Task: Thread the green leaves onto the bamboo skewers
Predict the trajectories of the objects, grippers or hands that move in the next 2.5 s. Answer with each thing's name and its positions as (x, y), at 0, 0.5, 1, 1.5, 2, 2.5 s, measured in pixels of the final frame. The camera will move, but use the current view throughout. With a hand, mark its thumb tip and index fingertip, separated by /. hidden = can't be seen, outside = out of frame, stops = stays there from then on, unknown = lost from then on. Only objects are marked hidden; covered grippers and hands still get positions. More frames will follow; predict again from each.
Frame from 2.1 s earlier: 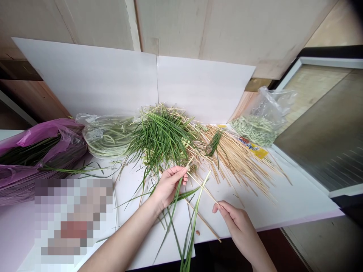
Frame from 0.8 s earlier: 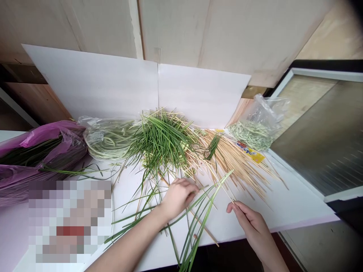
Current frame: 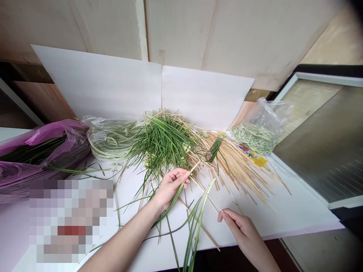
green chive stalk: (176, 194) (176, 194) (177, 194) (178, 195) (180, 197) (185, 205)
left hand: (189, 174)/(189, 176) (189, 174)/(190, 176) (190, 174)/(189, 179) (191, 176)/(190, 180) (192, 177)/(192, 181) (201, 187)/(198, 192)

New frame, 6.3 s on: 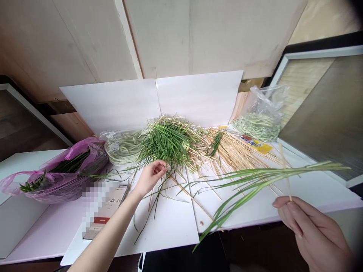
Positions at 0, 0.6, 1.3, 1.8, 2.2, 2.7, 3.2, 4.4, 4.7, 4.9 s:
bamboo skewer with green leaves: (286, 174) (266, 175) (214, 187) (206, 190) (208, 191) (207, 192) (207, 192) (209, 189) stops
thin green chive leaf: (157, 193) (173, 195) (184, 186) (180, 188) (185, 186) (185, 189) (184, 190) (183, 184) (182, 183) (178, 180)
left hand: (168, 169)/(168, 168) (180, 205)/(186, 205) (185, 169)/(186, 167) (183, 172)/(184, 170) (183, 172)/(181, 175) (183, 173)/(182, 176) (186, 176)/(184, 176) (189, 173)/(187, 175) (193, 177)/(190, 179) (188, 171)/(187, 172)
right hand: (287, 201)/(275, 203) (273, 199)/(264, 202) (236, 204)/(230, 209) (226, 207)/(223, 214) (228, 207)/(227, 218) (227, 208)/(227, 220) (228, 207)/(229, 222) (228, 205)/(222, 210) stops

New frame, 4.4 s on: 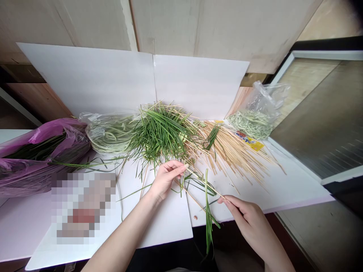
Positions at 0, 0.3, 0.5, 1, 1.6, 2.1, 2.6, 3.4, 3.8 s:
bamboo skewer with green leaves: (205, 184) (204, 184) (204, 184) (204, 183) (204, 185) (215, 176) stops
thin green chive leaf: (180, 178) (178, 177) (174, 174) (175, 174) (186, 184) hidden hidden hidden hidden
thin green chive leaf: hidden hidden hidden hidden hidden (150, 189) (147, 186) (150, 189) (150, 200)
left hand: (187, 167)/(185, 169) (191, 172)/(187, 174) (186, 165)/(185, 166) (186, 166)/(184, 169) (197, 178)/(192, 180) (172, 159)/(172, 159) (174, 174)/(179, 174) (169, 156)/(169, 153) (173, 189)/(180, 182)
right hand: (225, 201)/(218, 205) (223, 200)/(217, 207) (224, 200)/(215, 204) (223, 199)/(215, 203) (224, 199)/(216, 204) (232, 195)/(224, 199) stops

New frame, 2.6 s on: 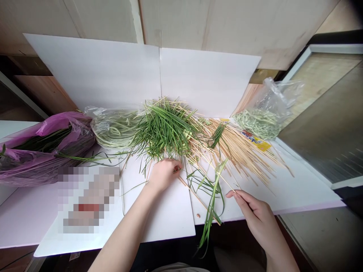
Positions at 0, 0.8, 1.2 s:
thin green chive leaf: (150, 181) (153, 185) (153, 196)
left hand: (177, 171)/(183, 171) (173, 153)/(173, 149) (176, 186)/(184, 180)

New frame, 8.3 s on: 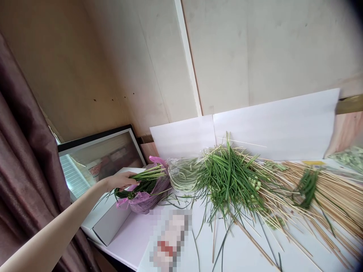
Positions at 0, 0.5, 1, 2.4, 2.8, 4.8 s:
bunch of green chives: (136, 178) (94, 94) (234, 173) outside outside outside
left hand: (139, 183)/(135, 181) (110, 94)/(103, 102) (275, 168)/(266, 167) outside outside (326, 227)/(325, 233)

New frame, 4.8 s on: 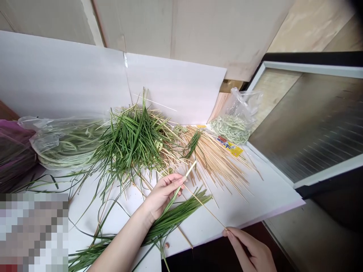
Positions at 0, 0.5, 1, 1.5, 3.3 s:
bamboo skewer: hidden (205, 207) (205, 207) (205, 207) (312, 201)
green chive stalk: (174, 196) (173, 199) (173, 198) (172, 200) (277, 221)
left hand: (185, 180)/(185, 183) (185, 183)/(184, 182) (187, 186)/(182, 184) (186, 185)/(183, 184) (204, 209)/(204, 204)

